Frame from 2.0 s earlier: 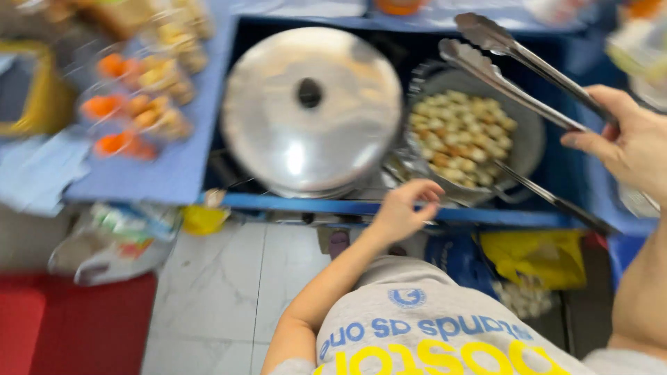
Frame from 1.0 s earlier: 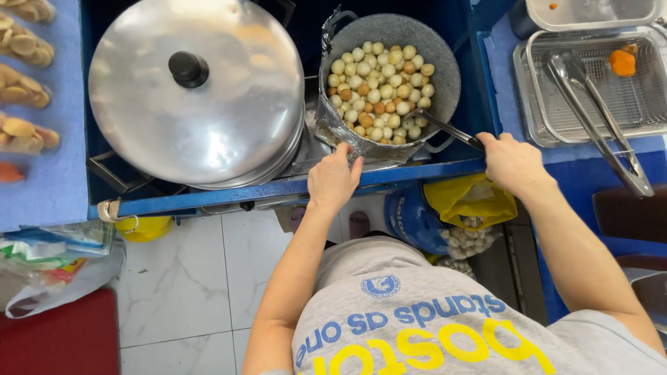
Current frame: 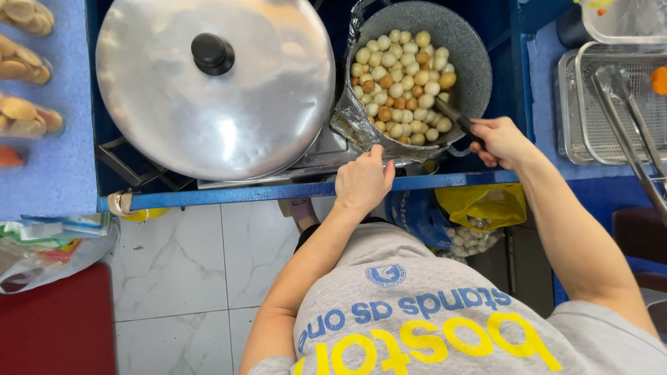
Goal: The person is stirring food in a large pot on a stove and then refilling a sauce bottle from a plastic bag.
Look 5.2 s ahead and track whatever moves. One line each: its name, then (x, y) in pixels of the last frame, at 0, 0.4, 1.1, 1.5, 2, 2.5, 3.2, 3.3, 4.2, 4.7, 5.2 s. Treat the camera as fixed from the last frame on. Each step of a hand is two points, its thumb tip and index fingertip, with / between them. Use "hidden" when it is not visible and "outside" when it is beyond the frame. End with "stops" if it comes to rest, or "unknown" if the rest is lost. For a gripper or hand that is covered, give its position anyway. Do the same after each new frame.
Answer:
black-handled metal ladle: (456, 117) (471, 98) (477, 121) (426, 110) (472, 97) (408, 80) (492, 137) (477, 130) (480, 127) (514, 144) (506, 172)
batch of frying fish balls: (402, 86) (405, 88) (405, 87) (400, 84) (407, 90) (408, 89) (412, 89) (412, 88) (412, 88) (406, 108) (406, 108)
left hand: (391, 163)/(378, 161) (391, 163)/(379, 159) (392, 162)/(379, 159) (391, 165)/(379, 158) (390, 165)/(378, 162) (390, 164)/(376, 162) (391, 163)/(376, 158) (391, 163)/(376, 159) (389, 161)/(375, 156) (387, 161)/(374, 157) (394, 221)/(394, 220)
right hand: (477, 129)/(470, 120) (513, 135)/(505, 114) (508, 132)/(501, 123) (447, 121)/(442, 109) (527, 132)/(516, 108) (460, 115)/(440, 88) (568, 160)/(546, 140) (541, 161)/(525, 138) (541, 157)/(524, 133) (569, 172)/(554, 148) (511, 236)/(521, 216)

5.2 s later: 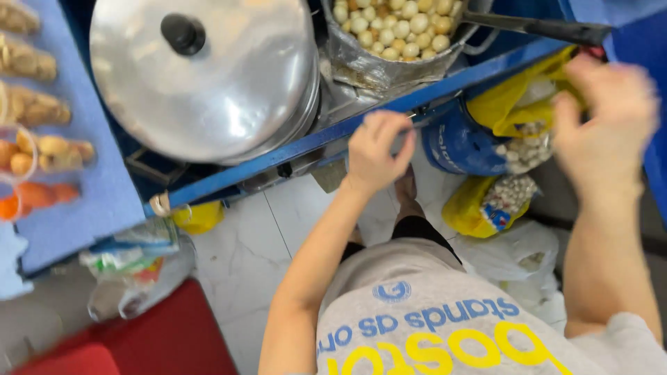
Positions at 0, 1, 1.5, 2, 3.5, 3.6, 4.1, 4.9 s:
blue and white pack of squid balls: (527, 149) (527, 149) (548, 144) (447, 216) (443, 196) (456, 190) (423, 173) (343, 168)
left hand: (409, 133)/(408, 132) (373, 251)/(372, 246) (335, 329)/(334, 332) (401, 248)/(393, 230) (431, 187)/(431, 183) (445, 175)/(448, 175) (387, 148)/(405, 148) (298, 160)/(329, 146)
right hand: (554, 105)/(560, 74) (517, 187)/(526, 182) (556, 148)/(553, 150) (451, 247)/(451, 236) (435, 187)/(435, 163) (451, 181)/(448, 160) (433, 134)/(426, 142) (379, 110)/(365, 124)

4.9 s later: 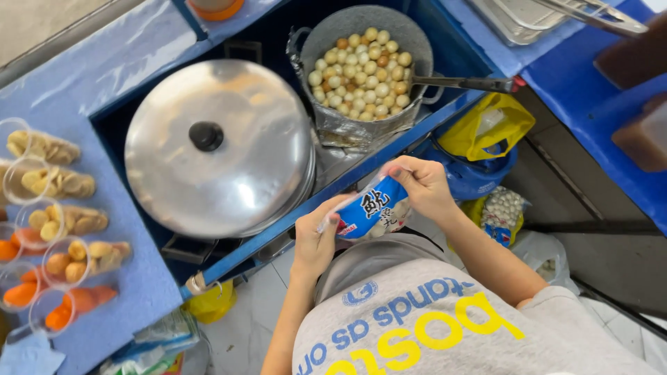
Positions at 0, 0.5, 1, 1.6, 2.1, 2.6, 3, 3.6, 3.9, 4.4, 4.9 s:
blue and white pack of squid balls: (372, 210) (595, 199) outside outside stops
plastic jug of dark sauce with yellow label: hidden hidden hidden hidden hidden hidden hidden (386, 215) (377, 232) (373, 230) (369, 228)
left hand: (336, 212)/(355, 197) (367, 162)/(362, 143) (373, 158)/(368, 143) (369, 156)/(365, 145) (357, 139)/(352, 130) (389, 272)/(368, 260) (376, 283)/(351, 278) (373, 281)/(353, 275) (375, 279)/(354, 271) (370, 270)/(348, 263) (372, 271)/(351, 264)
right hand: (389, 160)/(379, 174) outside outside outside (457, 176)/(448, 174) (421, 199)/(413, 197) (396, 164)/(402, 158) (378, 199)/(385, 198) (378, 237)/(383, 234) (361, 198)/(368, 196) (390, 163)/(393, 173)

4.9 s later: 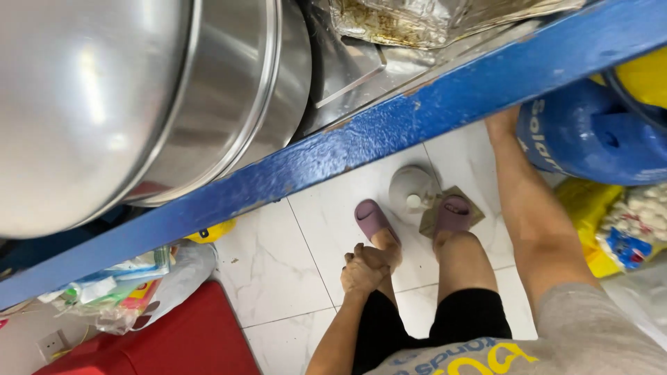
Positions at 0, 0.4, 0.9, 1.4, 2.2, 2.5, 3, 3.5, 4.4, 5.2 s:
left hand: (388, 268)/(362, 246) (459, 262)/(448, 231) outside unknown
right hand: (473, 102)/(474, 120) (557, 203)/(546, 213) unknown

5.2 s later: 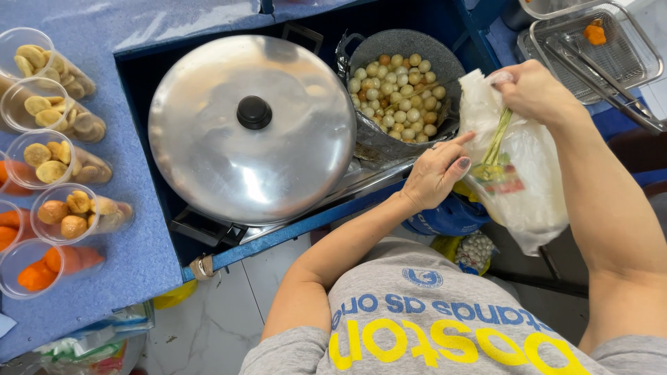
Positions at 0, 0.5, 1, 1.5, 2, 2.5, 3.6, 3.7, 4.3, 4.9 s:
oil jug wrapped in a plastic bag: (513, 161) (507, 171) (545, 241) (583, 276) (621, 310) (544, 269) (419, 241) (411, 224) hidden hidden
cream oil jug cap: hidden (462, 95) (539, 179) (559, 217) (593, 264) (559, 219) (426, 228) (419, 215) hidden hidden
left hand: (465, 160)/(466, 168) (466, 92)/(468, 87) (533, 187)/(573, 177) (581, 228)/(545, 195) (616, 276)/(595, 253) (549, 264)/(528, 216) (425, 157)/(412, 145) (428, 157)/(407, 142) (432, 158)/(401, 141) (433, 159)/(408, 159)
right hand: (506, 83)/(486, 92) (535, 118)/(526, 96) (538, 199)/(537, 171) (570, 236)/(566, 211) (610, 279)/(600, 258) (551, 239)/(559, 218) (426, 237)/(428, 223) (419, 225)/(421, 208) (400, 208)/(399, 197) (402, 276)/(396, 271)

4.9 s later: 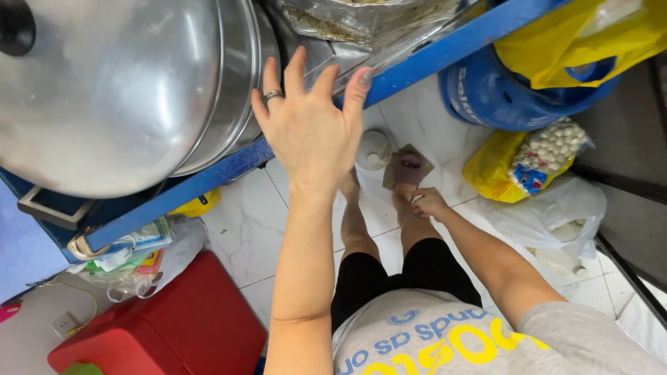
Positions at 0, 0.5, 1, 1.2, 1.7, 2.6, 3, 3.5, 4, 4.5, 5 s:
plastic jug of dark sauce with yellow label: (373, 149) (373, 149) (373, 149) (373, 149) (397, 132) (479, 213) (536, 289) hidden hidden hidden hidden
white sauce jug cap: (373, 159) (373, 159) (373, 159) (373, 159) (398, 137) (493, 215) (580, 300) outside hidden hidden hidden
left hand: (366, 75)/(338, 71) (348, 63)/(323, 65) (347, 54)/(320, 59) (341, 64)/(323, 69) (341, 108)/(320, 119) (337, 88)/(326, 98) (564, 263)/(596, 248) unknown
right hand: (412, 204)/(407, 198) (488, 204)/(485, 191) (495, 231)/(489, 221) (459, 196)/(452, 184) (400, 151)/(402, 140) (464, 212)/(463, 213) (517, 265)/(517, 262) outside outside unknown

